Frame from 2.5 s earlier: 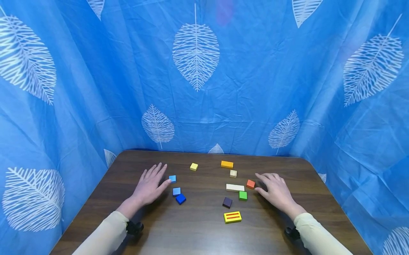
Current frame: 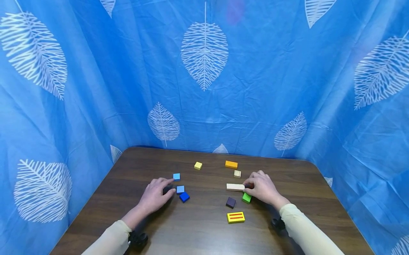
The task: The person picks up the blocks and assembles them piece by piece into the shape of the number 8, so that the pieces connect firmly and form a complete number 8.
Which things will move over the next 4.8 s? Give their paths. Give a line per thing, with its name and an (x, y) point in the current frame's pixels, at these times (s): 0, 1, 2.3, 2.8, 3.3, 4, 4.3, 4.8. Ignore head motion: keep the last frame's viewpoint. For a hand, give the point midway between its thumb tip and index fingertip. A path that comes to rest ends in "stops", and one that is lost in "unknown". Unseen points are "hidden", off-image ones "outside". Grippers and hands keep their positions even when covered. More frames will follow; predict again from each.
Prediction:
long cream block: (235, 187) (216, 187) stops
light blue square block: (180, 189) (180, 189) (180, 189) (181, 189) (180, 188) (194, 175) (201, 175) (205, 178)
left hand: (175, 186) (174, 187) (179, 191) (179, 191) (178, 189) (193, 176) (200, 176) (204, 179)
right hand: (245, 190) (225, 190) stops

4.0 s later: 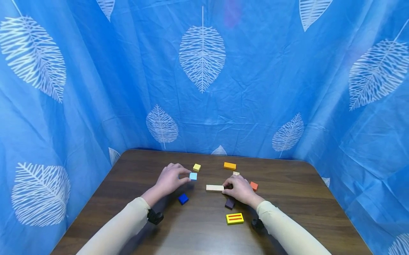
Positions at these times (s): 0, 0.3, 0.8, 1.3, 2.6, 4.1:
light blue square block: (193, 176) (200, 176) (203, 179) (204, 182) stops
left hand: (192, 178) (198, 177) (202, 180) (202, 183) (200, 185) (176, 201)

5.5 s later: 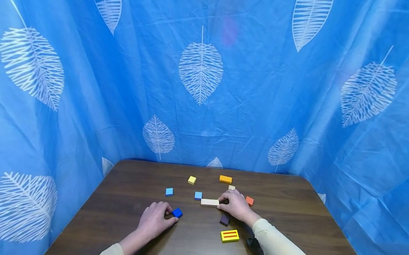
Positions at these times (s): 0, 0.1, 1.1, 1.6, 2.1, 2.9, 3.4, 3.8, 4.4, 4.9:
dark blue square block: (177, 213) (177, 213) (178, 211) (180, 210) (192, 207) (197, 207) stops
left hand: (175, 219) (175, 219) (175, 216) (178, 213) (189, 208) (195, 210) stops

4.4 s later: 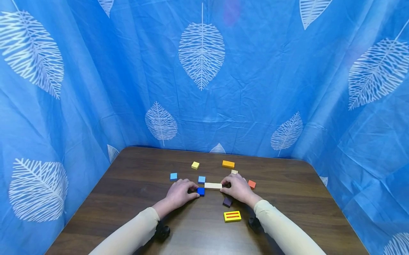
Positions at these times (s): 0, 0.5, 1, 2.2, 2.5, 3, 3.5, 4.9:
right hand: (222, 189) (222, 190) (233, 178) (256, 187) stops

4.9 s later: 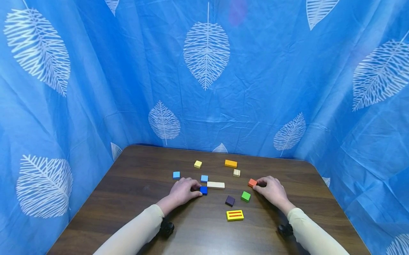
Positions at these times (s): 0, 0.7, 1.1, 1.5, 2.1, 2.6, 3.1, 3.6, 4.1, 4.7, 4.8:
red-orange square block: (252, 183) (234, 180) (228, 181) stops
right hand: (257, 186) (238, 182) (232, 182) (230, 182) (230, 183) (230, 183) (230, 183) (230, 183) (231, 183) (235, 183) (235, 184)

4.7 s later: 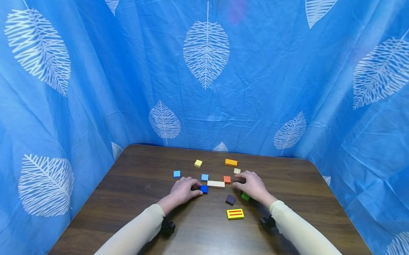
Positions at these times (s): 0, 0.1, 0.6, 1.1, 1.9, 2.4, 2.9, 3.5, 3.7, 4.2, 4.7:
dark purple square block: (230, 200) (230, 200) (230, 200) (231, 200) (231, 199) (230, 197) (229, 192) stops
right hand: (235, 182) (235, 183) (235, 196) (236, 203) (235, 204) (235, 200) (233, 194) stops

